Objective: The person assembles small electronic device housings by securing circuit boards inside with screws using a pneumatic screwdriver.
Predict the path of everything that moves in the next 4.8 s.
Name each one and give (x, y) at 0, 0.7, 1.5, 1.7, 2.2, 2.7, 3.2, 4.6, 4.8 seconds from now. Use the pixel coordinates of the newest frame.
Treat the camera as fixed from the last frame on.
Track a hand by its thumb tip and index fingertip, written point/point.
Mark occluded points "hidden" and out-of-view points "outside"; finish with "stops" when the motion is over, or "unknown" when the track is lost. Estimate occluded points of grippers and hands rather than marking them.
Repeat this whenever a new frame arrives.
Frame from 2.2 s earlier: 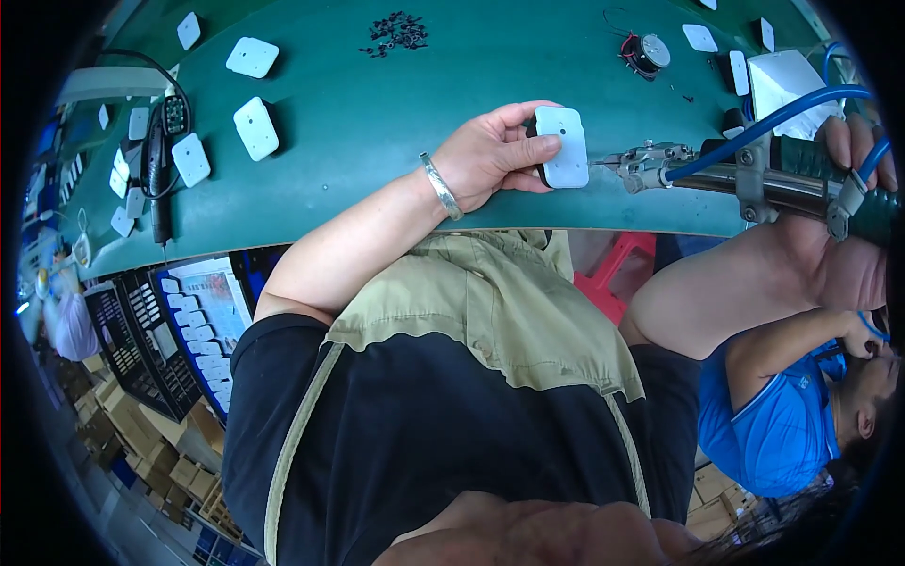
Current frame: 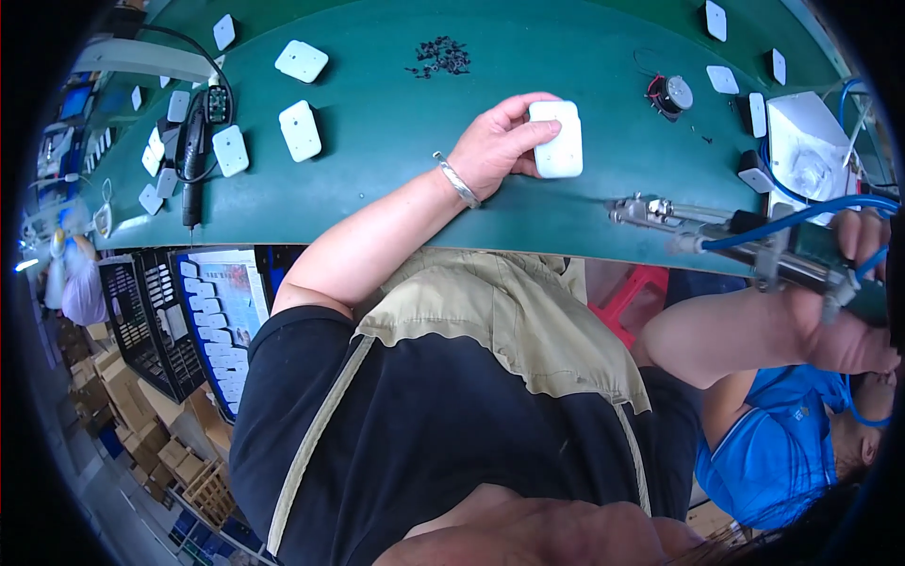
pneumatic screwdriver with blue hoses: hidden (781, 240) (773, 214) (771, 216) (775, 218) (770, 210) (772, 215) (799, 197) (801, 177)
white-lidded black housing: (556, 139) (582, 133) (567, 152) (566, 157) (567, 156) (565, 157) (561, 153) outside outside
white-lidded black housing: (715, 20) (715, 20) (715, 20) (715, 20) (715, 20) (715, 20) (715, 20) (686, 10) outside
left hand: (563, 129)/(569, 109) (590, 116)/(607, 117) (574, 162)/(595, 124) (575, 164)/(596, 129) (577, 167)/(598, 130) (571, 166)/(593, 130) (569, 162)/(589, 124) (694, 17)/(680, 5) (689, 11)/outside

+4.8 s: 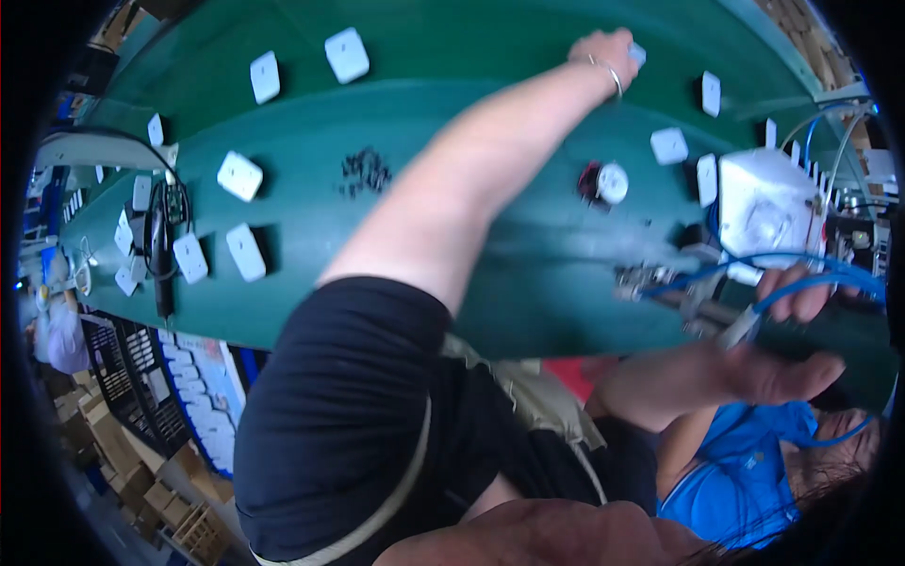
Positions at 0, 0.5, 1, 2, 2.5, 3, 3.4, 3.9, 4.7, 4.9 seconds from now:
pneumatic screwdriver with blue hoses: (724, 314) (663, 349) (634, 364) (634, 352) (676, 356) (722, 274) (712, 274) (703, 286) (696, 276) (684, 285)
white-lidded black housing: (631, 58) (442, 306) (470, 325) (491, 325) (476, 312) (523, 295) (516, 308) (513, 304) (454, 278) (485, 288)
left hand: (639, 67)/(632, 48) (478, 272)/(485, 248) (505, 312)/(514, 278) (521, 313)/(526, 275) (458, 264)/(463, 235) (522, 263)/(529, 230) (523, 276)/(534, 245) (518, 272)/(532, 242) (470, 250)/(470, 214) (500, 266)/(502, 229)
right hand: (836, 396)/(847, 294) (849, 436)/(849, 361) (845, 482)/(851, 445) (820, 449)/(829, 330) (831, 381)/(838, 262) (793, 379)/(793, 360) (801, 367)/(784, 376) (808, 366)/(791, 367) (826, 337)/(813, 316) (825, 342)/(814, 313)

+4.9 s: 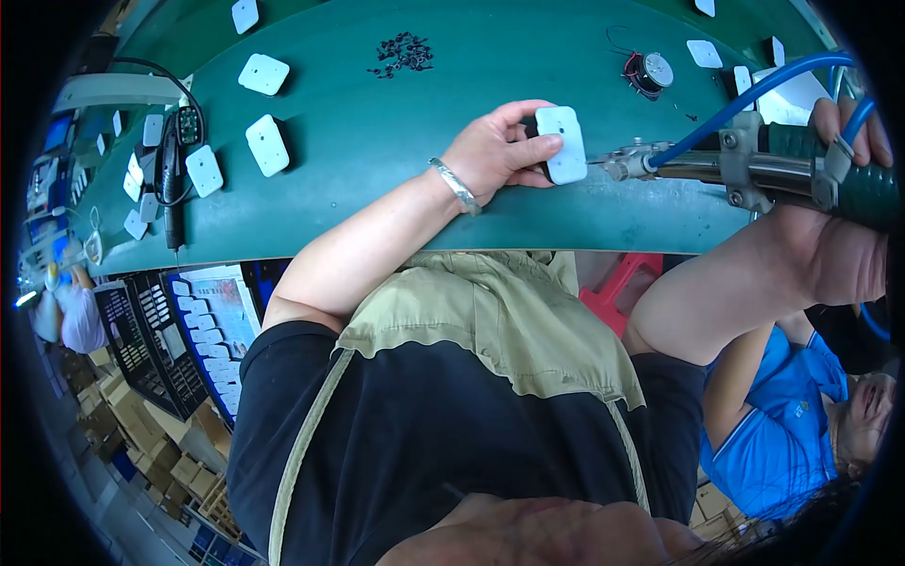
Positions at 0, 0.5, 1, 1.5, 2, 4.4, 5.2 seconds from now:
pneumatic screwdriver with blue hoses: (756, 167) (757, 176) (792, 207) (799, 244) (814, 245) hidden hidden
white-lidded black housing: (561, 144) (579, 150) (530, 125) (497, 132) outside hidden hidden
white-lidded black housing: (704, 4) (704, 4) (704, 4) (704, 4) (704, 4) (592, 201) (577, 177)
left hand: (566, 140)/(560, 112) (586, 144)/(590, 118) (551, 120)/(549, 91) (521, 107)/(524, 83) outside (618, 191)/(611, 166) (585, 159)/(585, 136)

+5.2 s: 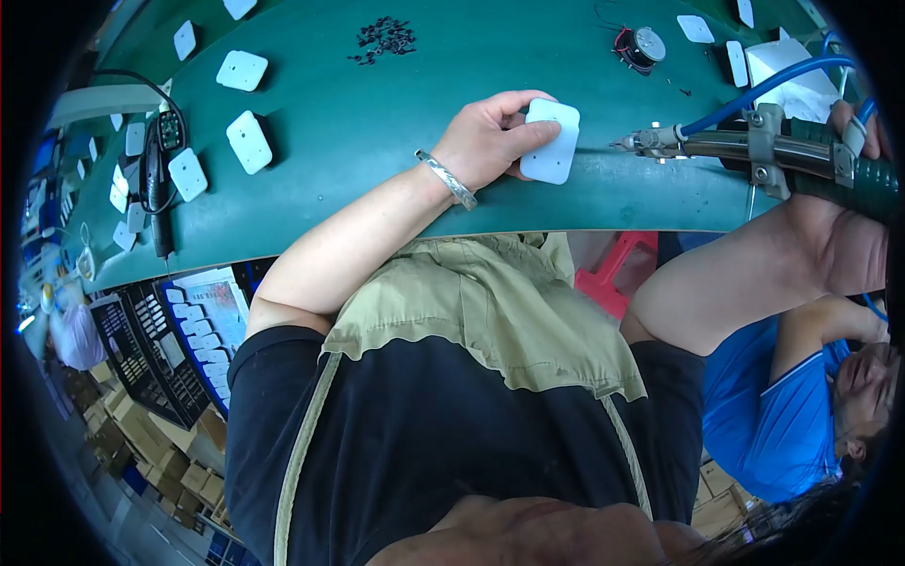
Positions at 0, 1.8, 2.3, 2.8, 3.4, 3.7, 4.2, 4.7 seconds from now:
pneumatic screwdriver with blue hoses: hidden hidden hidden hidden (787, 223) (790, 196) (779, 127) hidden
white-lidded black housing: (549, 141) (577, 132) (580, 129) (511, 90) outside outside outside outside
left hand: (562, 131)/(562, 108) (581, 128)/(575, 98) (582, 123)/(577, 100) (516, 77)/(516, 56) outside outside (436, 182)/(427, 147) (317, 290)/(314, 279)

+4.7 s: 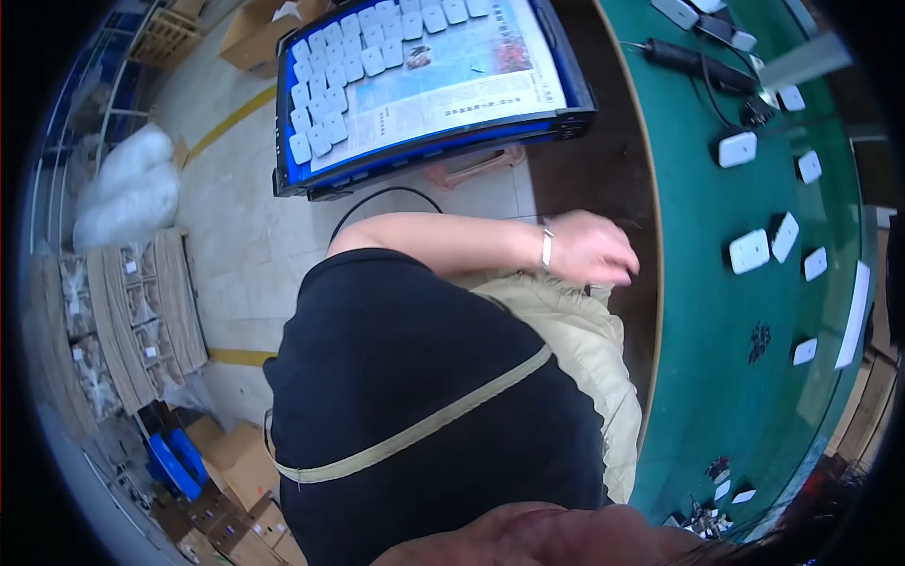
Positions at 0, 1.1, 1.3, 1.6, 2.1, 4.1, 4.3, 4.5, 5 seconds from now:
pneumatic screwdriver with blue hoses: hidden hidden outside (707, 554) (706, 534) (720, 558) stops
white-lidded black housing: hidden hidden outside (639, 4) (710, 447) (687, 451) (693, 436) (714, 433) (751, 415)
left hand: (627, 278)/(633, 271) (489, 32)/(485, 14) outside (614, 37)/(633, 6) (695, 435)/(713, 456) (506, 165)/(508, 169) (494, 162)/(497, 167) (484, 169)/(487, 173) (484, 199)/(484, 202)
right hand: (859, 438)/(861, 418) (844, 449)/(838, 445) outside outside outside (681, 457)/(702, 456) (687, 444)/(711, 443) (708, 438)/(734, 437) (744, 420)/(764, 414)

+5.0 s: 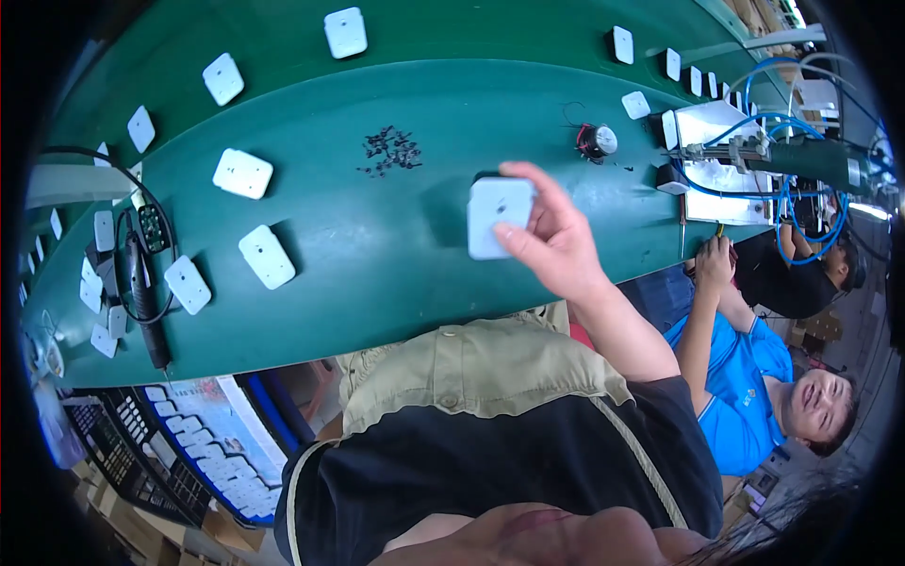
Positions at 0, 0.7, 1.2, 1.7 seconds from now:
white-lidded black housing: (499, 216) (633, 281) (606, 244) (575, 233)
left hand: (341, 371)/(344, 369) (463, 370)/(473, 339) (610, 254)/(616, 205) (581, 236)/(583, 200)
right hand: (504, 238)/(506, 173) (640, 295)/(661, 249) (606, 254)/(624, 209) (579, 244)/(590, 198)

